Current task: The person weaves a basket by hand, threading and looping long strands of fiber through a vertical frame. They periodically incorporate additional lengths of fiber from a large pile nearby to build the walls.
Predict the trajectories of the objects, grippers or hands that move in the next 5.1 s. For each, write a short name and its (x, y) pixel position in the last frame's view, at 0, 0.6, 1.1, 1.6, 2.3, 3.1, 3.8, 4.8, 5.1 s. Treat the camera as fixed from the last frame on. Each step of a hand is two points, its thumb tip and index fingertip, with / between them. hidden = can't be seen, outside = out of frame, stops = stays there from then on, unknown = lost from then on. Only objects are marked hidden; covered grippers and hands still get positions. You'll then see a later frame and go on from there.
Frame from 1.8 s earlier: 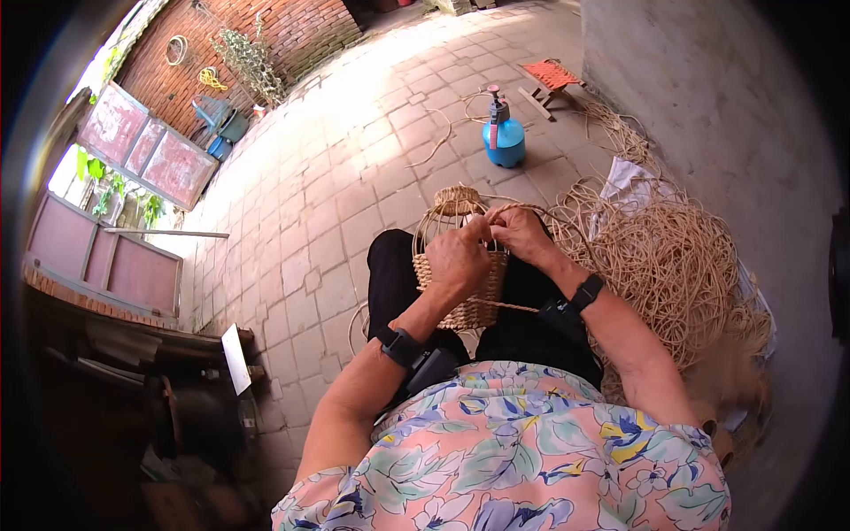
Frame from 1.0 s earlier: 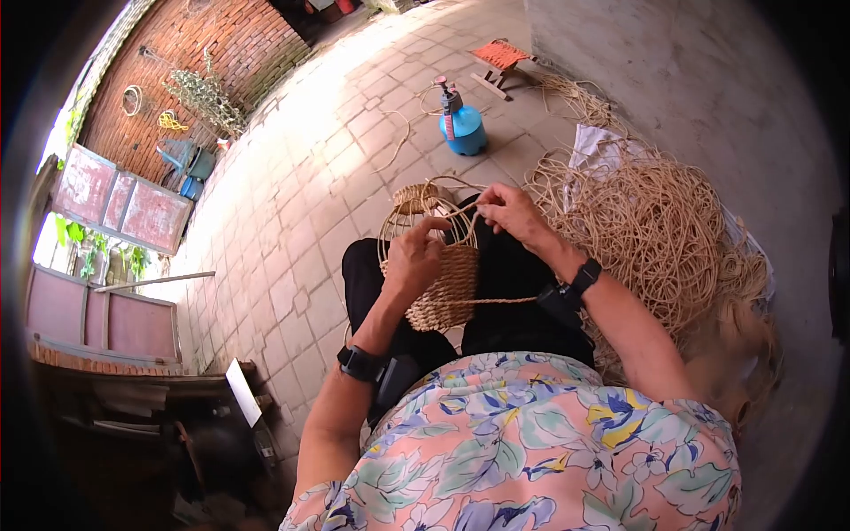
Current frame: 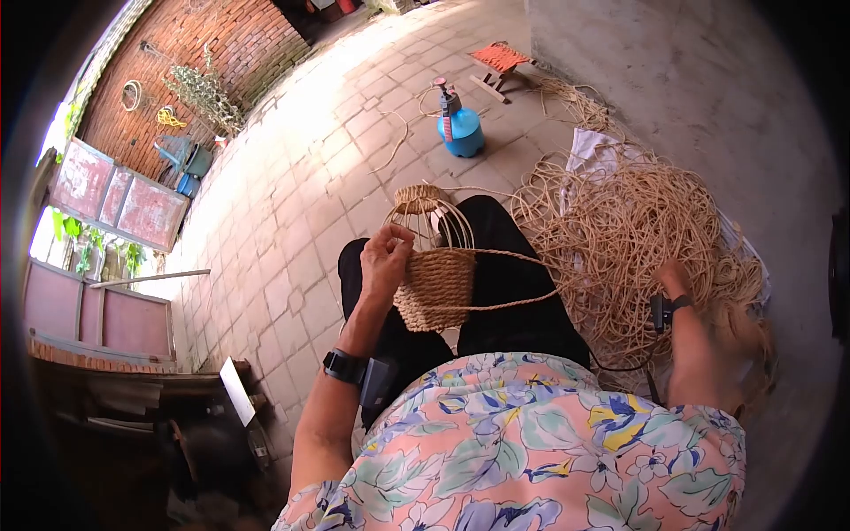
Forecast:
woven fiber basket: (433, 268) (432, 269) (431, 268) (426, 221) (427, 268) stops
long twisted fiber strand: (521, 256) (475, 249) (459, 274) stops
long twisted fiber strand: (502, 305) (502, 305) (457, 321) (491, 288) (434, 253) (469, 198) (454, 251) (445, 190) (474, 249)
left hand: (408, 244)/(409, 239) (409, 243)/(409, 238) (433, 247)/(441, 243) (369, 211)/(376, 203) (413, 261)/(412, 258) (421, 261)/(418, 260) (413, 257)/(407, 253) (403, 252)/(402, 246) (404, 252)/(403, 244)
right hand: (656, 266)/(664, 261) (486, 247)/(500, 252) (490, 326)/(490, 323) (533, 286)/(537, 286) (449, 245)/(452, 240) (457, 215)/(451, 218) (472, 242)/(476, 241) (435, 228)/(437, 221) (494, 234)/(499, 233)

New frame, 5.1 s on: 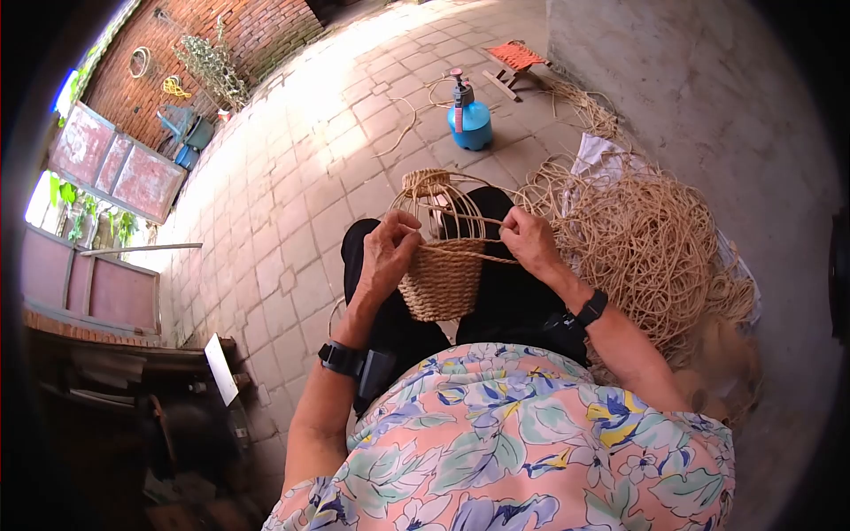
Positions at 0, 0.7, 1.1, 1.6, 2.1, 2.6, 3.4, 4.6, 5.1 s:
long twisted fiber strand: (486, 239) (478, 209) (474, 170) (468, 223) (445, 223) (489, 210) (441, 213) (529, 239) (459, 247)
left hand: (414, 236)/(413, 227) (454, 233)/(462, 219) (417, 233)/(419, 224) (419, 234)/(416, 227) (395, 241)/(388, 235) (396, 238)/(393, 236) (394, 242)/(392, 241) (388, 241)/(385, 232) (424, 234)/(431, 222)
right hand: (504, 227)/(509, 226) (472, 210)/(471, 208) (465, 224)/(467, 211) (486, 232)/(490, 227) (467, 223)/(484, 222) (520, 224)/(529, 217) (459, 214)/(470, 204) (641, 255)/(647, 258) (466, 259)/(462, 251)

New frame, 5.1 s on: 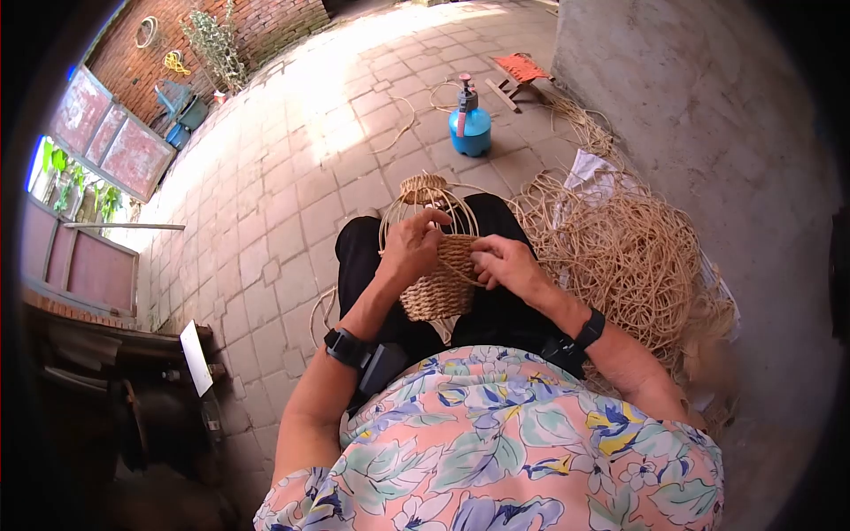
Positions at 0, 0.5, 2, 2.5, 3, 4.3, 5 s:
long twisted fiber strand: (467, 247) (527, 228) (460, 214) (487, 220) (520, 219) (453, 206) (512, 257)
left hand: (435, 230)/(442, 219) (433, 237)/(426, 238) (443, 227)/(448, 214) (421, 228)/(421, 223) (419, 229)/(417, 224) (407, 232)/(405, 232) (445, 207)/(447, 194)
right hand: (474, 259)/(470, 251) (496, 225)/(481, 237) (470, 216)/(471, 209) (513, 228)/(515, 224) (564, 235)/(570, 215) (473, 211)/(470, 205) (641, 273)/(642, 282)

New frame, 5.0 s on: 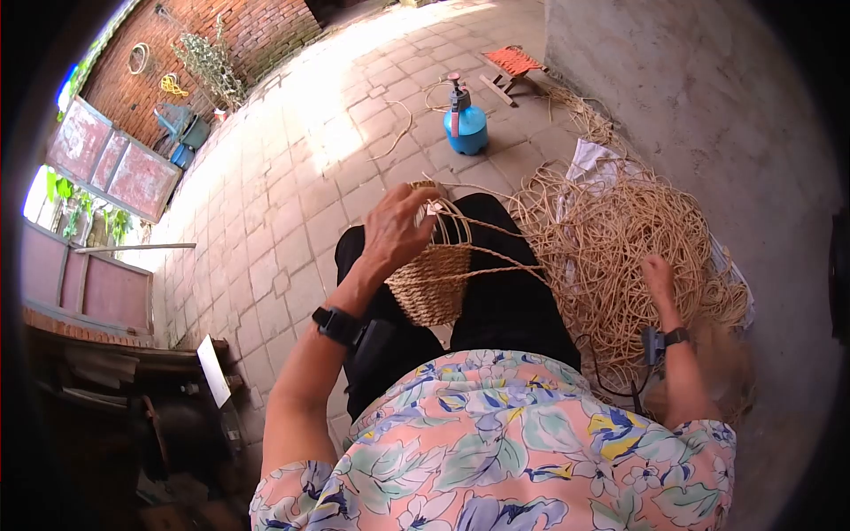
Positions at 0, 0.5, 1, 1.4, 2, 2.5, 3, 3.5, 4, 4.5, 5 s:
long twisted fiber strand: (505, 258) (414, 195) (505, 226) (475, 233) (468, 183) (492, 221) (476, 202) (438, 229) (538, 247) (470, 222) (511, 259)
left hand: (428, 214)/(429, 200) (380, 176)/(377, 189) (398, 219)/(395, 220) (425, 244)/(424, 237) (426, 247)/(412, 252) (421, 236)/(416, 224) (432, 241)/(436, 226) (404, 236)/(401, 229) (400, 237)/(395, 233) (386, 240)/(380, 238) (391, 244)/(386, 240)
right hand: (646, 264)/(647, 273) (488, 216)/(469, 222) (489, 232)/(484, 247) (495, 218)/(497, 225) (432, 219)/(428, 211) (512, 233)/(518, 235) (466, 193)/(464, 194) (448, 215)/(448, 202) (617, 242)/(627, 236) (500, 224)/(514, 228) (633, 237)/(639, 247)

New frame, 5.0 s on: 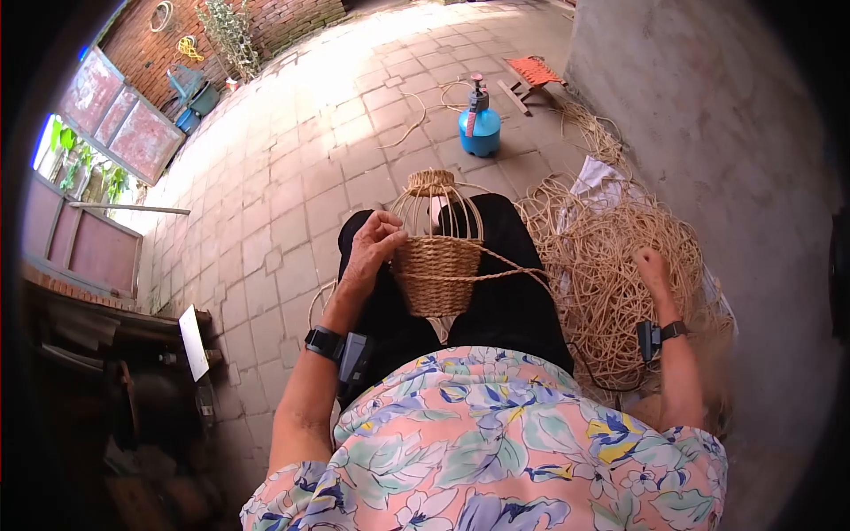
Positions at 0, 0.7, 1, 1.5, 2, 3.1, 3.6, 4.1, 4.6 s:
long twisted fiber strand: (513, 263) (532, 234) (479, 222) (486, 186) (505, 231) (536, 249) (524, 250) (485, 217) (509, 171)
left hand: (404, 231)/(399, 227) (414, 233)/(415, 221) (431, 232)/(439, 220) (414, 227)/(412, 221) (445, 229)/(457, 216) (413, 223)/(403, 222) (424, 214)/(429, 199) (439, 232)/(435, 231) (444, 238)/(433, 236)
right hand: (634, 257)/(638, 266) (500, 235)/(485, 243) (499, 206)/(494, 211) (451, 208)/(452, 206) (525, 223)/(527, 226) (634, 256)/(640, 257) (614, 252)/(613, 264) (509, 201)/(498, 206) (454, 201)/(450, 202)

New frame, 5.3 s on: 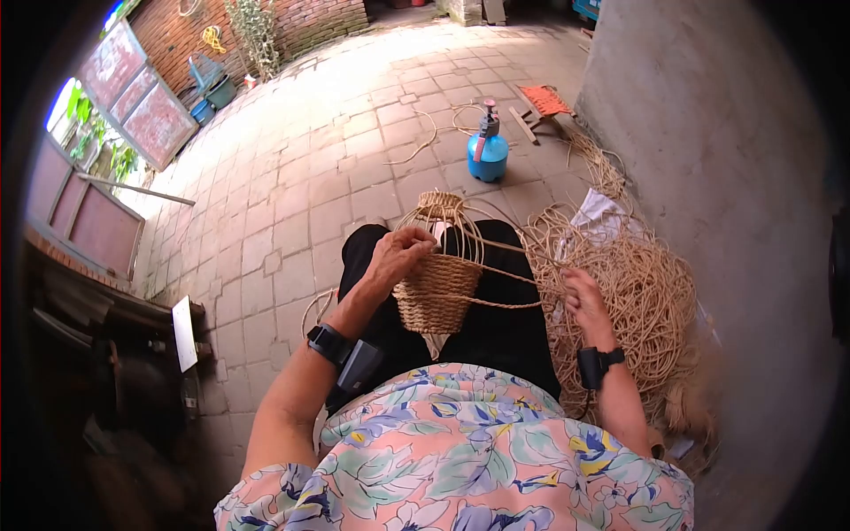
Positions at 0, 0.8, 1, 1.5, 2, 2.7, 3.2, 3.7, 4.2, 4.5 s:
woven fiber basket: (437, 271) (437, 262) (445, 238) (436, 267) (437, 267) (442, 270) (438, 269) (448, 271) (444, 271) (436, 271)
long twisted fiber strand: (502, 305) (454, 320) (475, 335) (494, 245) (472, 256) (501, 200) (482, 221) (498, 238) (454, 229) (452, 231)
long twisted fiber strand: (515, 276) (457, 267) stops
left hand: (428, 243)/(430, 245) (435, 241)/(444, 233) (420, 210)/(425, 204) (427, 256)/(427, 253) (435, 261)/(427, 257) (440, 269)/(431, 263) (427, 263)/(424, 254) (445, 254)/(455, 242) (430, 248)/(432, 241) (416, 246)/(417, 244)
right hand: (572, 282)/(570, 276) (477, 325)/(477, 319) (508, 327)/(509, 324) (522, 248)/(517, 237) (476, 259)/(475, 283) (461, 232)/(460, 231) (477, 254)/(475, 253) (514, 251)/(511, 256) (465, 231)/(468, 228) (468, 241)/(472, 231)

